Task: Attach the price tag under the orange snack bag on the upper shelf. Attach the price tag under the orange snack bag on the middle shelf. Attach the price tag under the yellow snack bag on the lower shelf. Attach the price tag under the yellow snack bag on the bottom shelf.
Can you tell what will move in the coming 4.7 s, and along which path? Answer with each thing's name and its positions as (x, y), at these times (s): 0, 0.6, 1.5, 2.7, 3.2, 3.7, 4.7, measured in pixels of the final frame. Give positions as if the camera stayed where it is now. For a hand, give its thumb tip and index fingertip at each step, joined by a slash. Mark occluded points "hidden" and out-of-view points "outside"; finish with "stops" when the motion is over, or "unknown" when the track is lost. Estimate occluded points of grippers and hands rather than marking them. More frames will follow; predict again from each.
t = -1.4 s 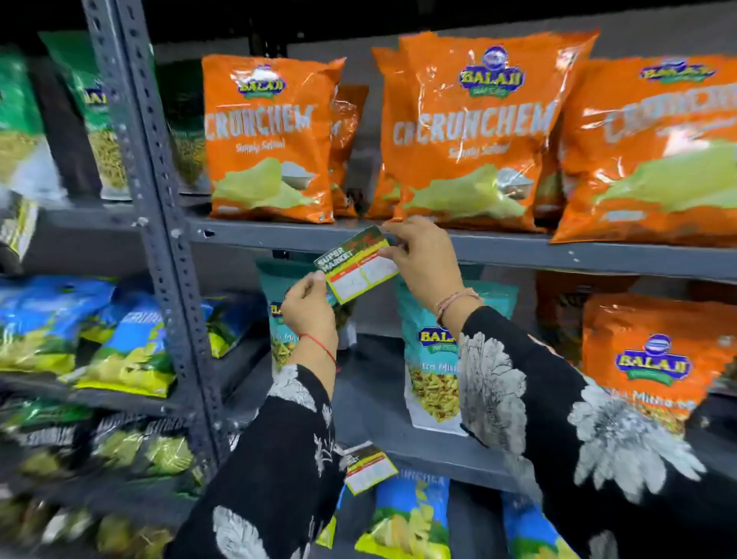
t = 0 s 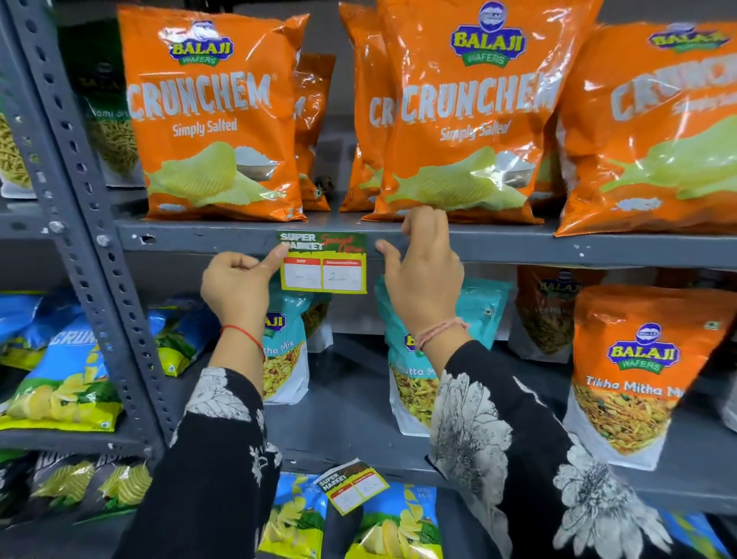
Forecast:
yellow-bordered supermarket price tag: (351, 485) (351, 485) (351, 485) (351, 485) (343, 490) (343, 481) (387, 497)
left hand: (283, 242)/(260, 265) outside outside (331, 546)/(322, 547) (323, 490)/(322, 484) (325, 473)/(322, 479) (577, 554)/outside
right hand: (382, 243)/(404, 230) outside outside (479, 478)/(460, 464) (362, 467)/(361, 469) (371, 484)/(373, 489) (727, 556)/(728, 549)

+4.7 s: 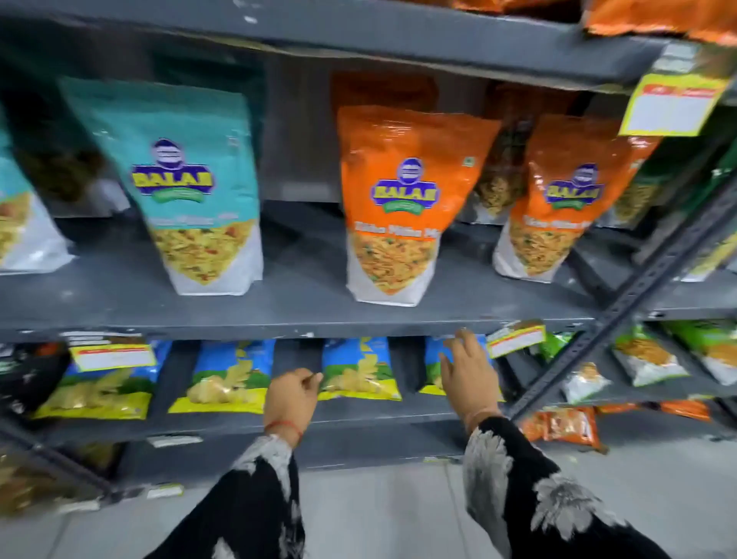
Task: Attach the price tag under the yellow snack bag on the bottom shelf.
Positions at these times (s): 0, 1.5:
left hand: (324, 376)/(315, 397) (486, 323)/(462, 335)
right hand: (442, 361)/(447, 356) (547, 325)/(553, 319)

